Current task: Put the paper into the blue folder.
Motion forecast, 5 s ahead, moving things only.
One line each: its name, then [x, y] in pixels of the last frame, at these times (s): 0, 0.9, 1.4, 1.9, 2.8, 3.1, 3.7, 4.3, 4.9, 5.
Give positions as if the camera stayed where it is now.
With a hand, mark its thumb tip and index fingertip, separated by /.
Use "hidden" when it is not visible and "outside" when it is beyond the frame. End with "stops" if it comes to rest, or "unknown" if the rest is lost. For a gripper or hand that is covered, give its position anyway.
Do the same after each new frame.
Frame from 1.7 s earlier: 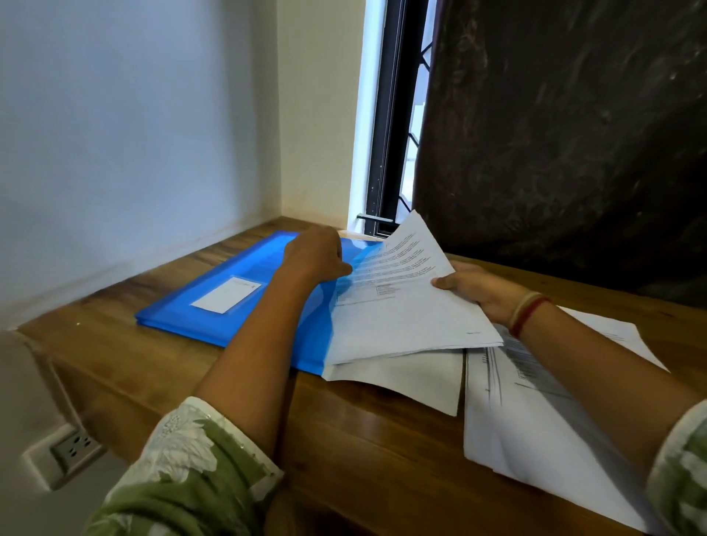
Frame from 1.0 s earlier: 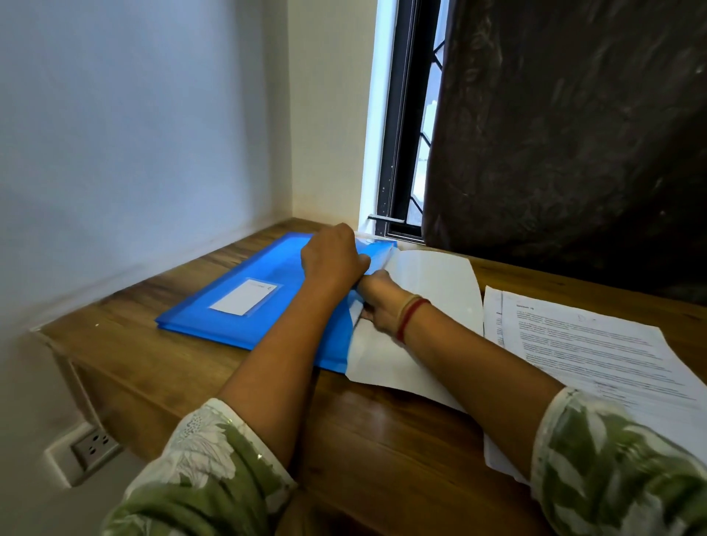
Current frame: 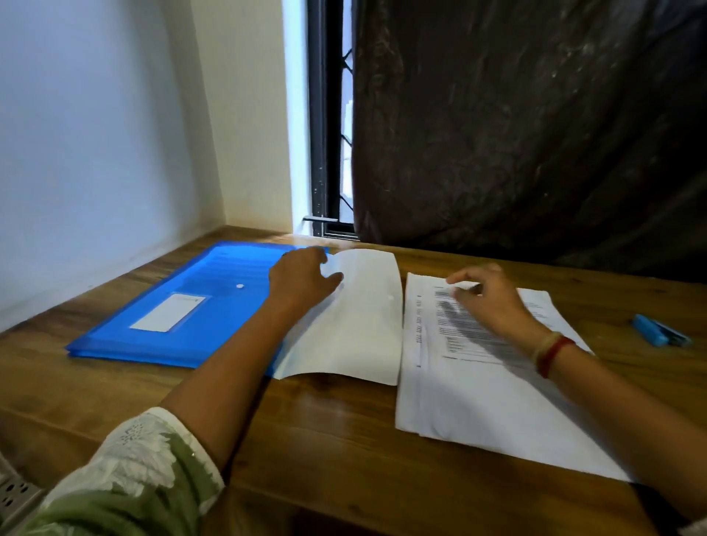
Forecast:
printed white paper set: [497, 365] [515, 365] [532, 297] [492, 283] [403, 296] [380, 297] [319, 285] [271, 306] hidden hidden
left hand: [339, 271]/[322, 259] [450, 279]/[440, 272] [426, 237]/[427, 245] [359, 235]/[349, 242] [279, 264]/[264, 272] [278, 264]/[264, 275] [282, 256]/[267, 257] [281, 254]/[266, 251] [287, 261]/[270, 255] [289, 263]/[273, 256]
right hand: [450, 290]/[445, 283] [537, 310]/[548, 301] [553, 265]/[529, 255] [515, 288]/[502, 272] [447, 292]/[434, 285] [425, 292]/[408, 286] [356, 277]/[351, 267] [276, 286]/[270, 281] [290, 301]/[284, 297] [292, 301]/[287, 297]

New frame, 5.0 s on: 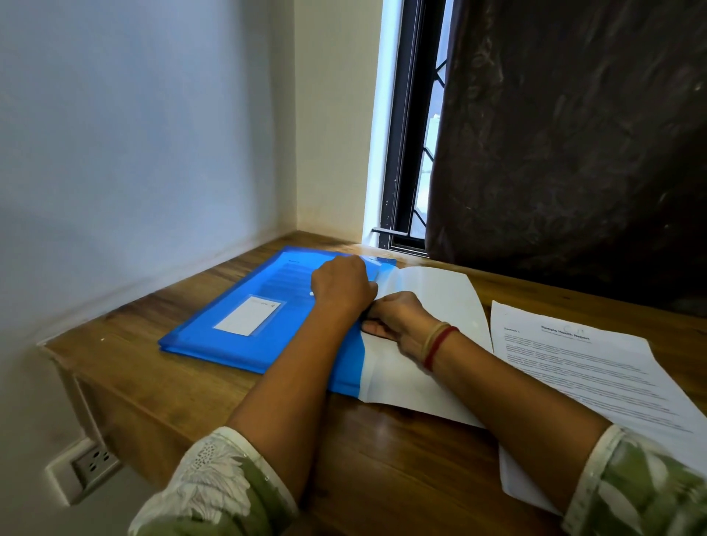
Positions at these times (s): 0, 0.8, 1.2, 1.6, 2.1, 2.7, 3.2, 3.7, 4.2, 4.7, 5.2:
blue plastic folder with white flap: [296, 320] [303, 312] [303, 312] [303, 312] [303, 312] [301, 319] [322, 328] stops
printed white paper set: [588, 392] [588, 392] [615, 423] [628, 346] [618, 314] [526, 374] [563, 409] [523, 378] [575, 426] [488, 334] [480, 330]
left hand: [366, 276]/[349, 267] [507, 305]/[478, 289] [518, 305]/[508, 307] [502, 260]/[504, 262] [467, 235]/[470, 244] [387, 305]/[352, 286] [387, 285]/[371, 305] [400, 289]/[375, 301] [392, 285]/[378, 295] [396, 286]/[382, 299] [390, 287]/[379, 298]
right hand: [365, 315]/[360, 310] [651, 362]/[647, 369] [635, 353]/[645, 348] outside/[661, 321] [665, 325]/[626, 292] [569, 363]/[532, 341] [581, 378]/[546, 360] [542, 338]/[518, 324] [573, 351]/[541, 343] [531, 317]/[516, 315] [518, 315]/[508, 304]

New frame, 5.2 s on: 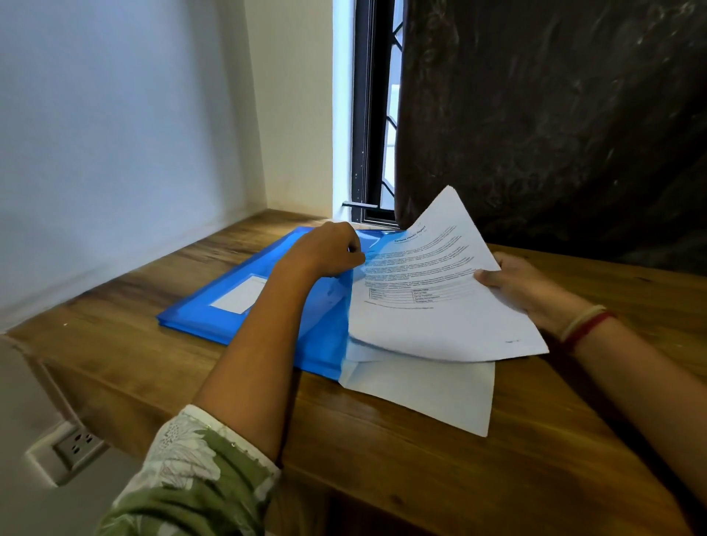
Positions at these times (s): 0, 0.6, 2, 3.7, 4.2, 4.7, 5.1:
blue plastic folder with white flap: [287, 301] [297, 306] [460, 328] [469, 333] [474, 342] [464, 340] [460, 342]
printed white paper set: [431, 287] [415, 290] [569, 334] hidden hidden hidden hidden
left hand: [351, 255]/[342, 267] [366, 255]/[350, 267] [377, 274]/[366, 250] [380, 278]/[372, 250] [387, 279]/[377, 263] [387, 280]/[376, 270] [393, 277]/[383, 275]
right hand: [473, 274]/[465, 264] [436, 278]/[429, 265] [530, 318]/[523, 292] unknown

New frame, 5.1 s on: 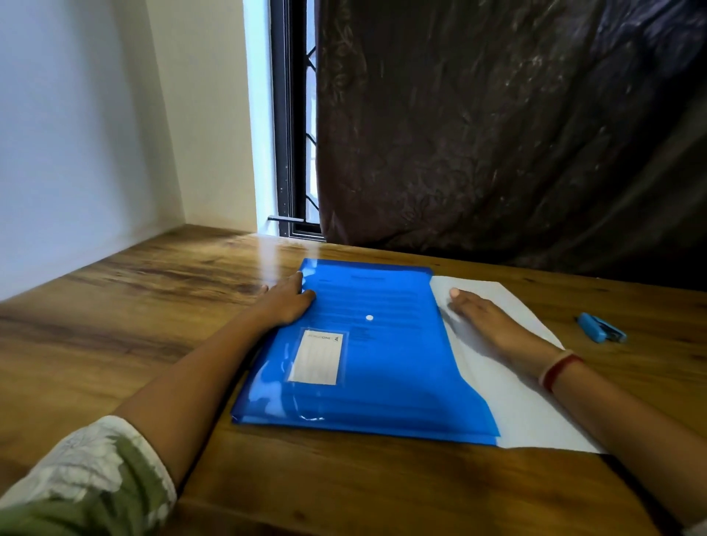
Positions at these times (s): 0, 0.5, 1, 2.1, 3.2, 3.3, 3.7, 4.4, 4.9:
blue plastic folder with white flap: [376, 348] [377, 345] [376, 345] [388, 349] [397, 349] [396, 349] [395, 348] [387, 350] [384, 348]
left hand: [313, 290]/[305, 288] [333, 297]/[311, 277] [335, 295]/[311, 273] [339, 299]/[314, 284] [355, 306]/[324, 284] [357, 306]/[333, 289] [356, 308]/[334, 293] [353, 307]/[333, 297] [391, 338]/[379, 296]
right hand: [444, 289]/[450, 289] [434, 298]/[446, 288] [443, 292]/[445, 287] [524, 304]/[533, 321] [382, 307]/[384, 302] [384, 309]/[382, 302] [382, 312]/[373, 281] [356, 316]/[358, 299] [380, 319]/[368, 308]

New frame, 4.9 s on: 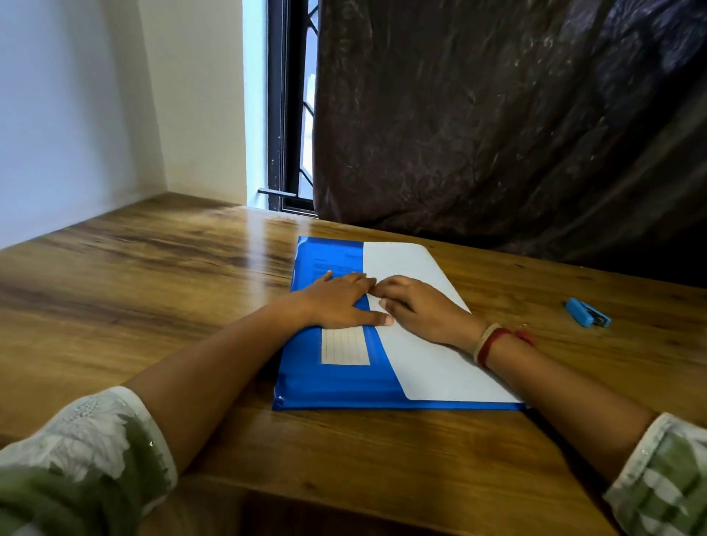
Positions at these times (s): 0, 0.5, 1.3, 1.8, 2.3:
blue plastic folder with white flap: [381, 326] [372, 320] [372, 318] [350, 312] [248, 297]
left hand: [390, 316]/[376, 275] [384, 319]/[375, 272] [380, 291]/[376, 266] [444, 317]/[408, 283] [341, 301]/[319, 272]
right hand: [378, 297]/[366, 286] [368, 273]/[374, 258] [413, 298]/[405, 290] [462, 297]/[468, 286] [460, 304]/[464, 287]

